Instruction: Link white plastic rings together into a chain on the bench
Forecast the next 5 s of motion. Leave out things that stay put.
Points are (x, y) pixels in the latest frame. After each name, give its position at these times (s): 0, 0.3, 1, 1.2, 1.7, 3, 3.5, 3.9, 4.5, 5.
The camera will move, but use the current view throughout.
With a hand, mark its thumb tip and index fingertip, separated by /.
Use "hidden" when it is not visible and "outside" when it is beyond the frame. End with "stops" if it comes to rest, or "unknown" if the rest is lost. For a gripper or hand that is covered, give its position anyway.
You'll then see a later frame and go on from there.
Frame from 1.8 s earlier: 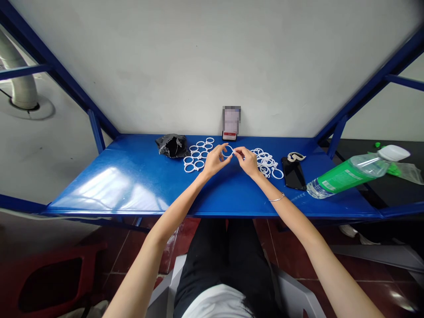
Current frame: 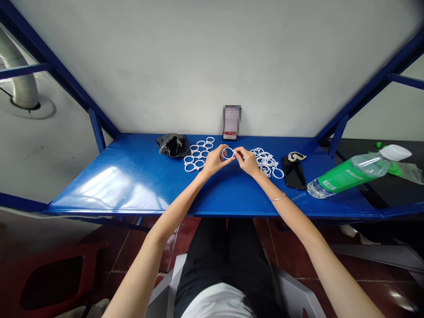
left hand: (235, 157)/(229, 149) (236, 157)/(231, 147) (236, 157)/(230, 149) (236, 157)/(230, 149) (236, 156)/(230, 149) (230, 149)/(230, 153) (229, 151)/(228, 155) (229, 152)/(227, 155) (234, 160)/(231, 163) (233, 160)/(232, 165)
right hand: (235, 152)/(232, 153) (235, 153)/(233, 154) (234, 153)/(232, 156) (234, 153)/(233, 157) (234, 153)/(233, 159) (230, 156)/(230, 162) (231, 154)/(230, 159) (231, 153)/(231, 156) (229, 155)/(231, 158) (228, 155)/(229, 159)

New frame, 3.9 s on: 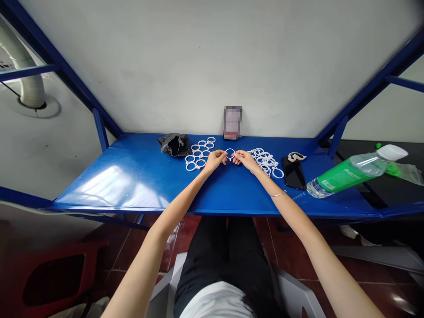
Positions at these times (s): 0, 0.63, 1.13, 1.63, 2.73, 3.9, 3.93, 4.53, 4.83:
white plastic ring: (230, 154) (232, 154) (231, 155) (233, 151) (221, 154) stops
white plastic ring: hidden hidden hidden hidden (246, 156) (233, 157) (233, 157) (231, 157) (228, 159)
left hand: (229, 151)/(227, 155) (235, 160)/(232, 163) (233, 160)/(232, 164) (233, 158)/(232, 161) (217, 156)/(217, 159) (238, 157)/(238, 160) (238, 156)/(238, 160) (231, 150)/(237, 158) (230, 151)/(234, 162)
right hand: (231, 153)/(232, 156) (229, 155)/(231, 158) (229, 154)/(230, 159) (236, 148)/(234, 150) (246, 158)/(243, 154) (230, 163)/(231, 149) (230, 163)/(231, 149) (234, 160)/(232, 150) (237, 158)/(232, 154)

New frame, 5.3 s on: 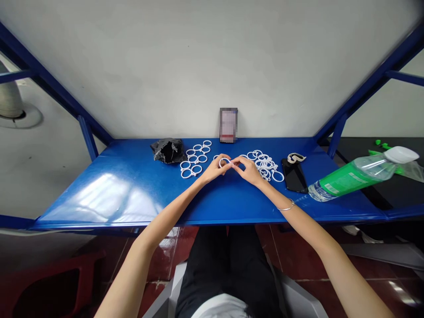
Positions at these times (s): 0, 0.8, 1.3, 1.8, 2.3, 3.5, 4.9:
left hand: (232, 163)/(230, 162) (234, 170)/(225, 170) (233, 170)/(222, 173) (234, 170)/(225, 170) (234, 170)/(230, 164) stops

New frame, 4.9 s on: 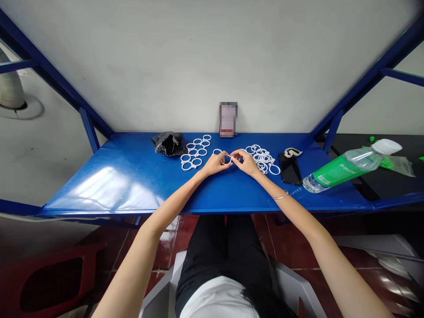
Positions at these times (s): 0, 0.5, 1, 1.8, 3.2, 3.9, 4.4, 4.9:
left hand: (232, 163)/(229, 159) (232, 163)/(229, 159) (232, 162)/(229, 157) (233, 167)/(230, 162) (234, 172)/(231, 166) (233, 164)/(229, 154) stops

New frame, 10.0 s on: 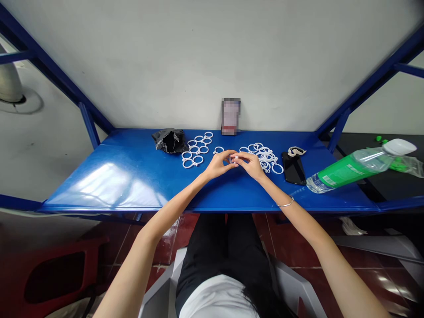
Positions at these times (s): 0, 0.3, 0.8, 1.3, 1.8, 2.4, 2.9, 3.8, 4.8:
left hand: (241, 165)/(239, 155) (242, 166)/(238, 156) (241, 166)/(237, 158) (241, 166)/(237, 159) (241, 166)/(236, 160) (241, 165)/(236, 159) (239, 164)/(237, 158) (234, 158)/(234, 149) (239, 166)/(237, 153)

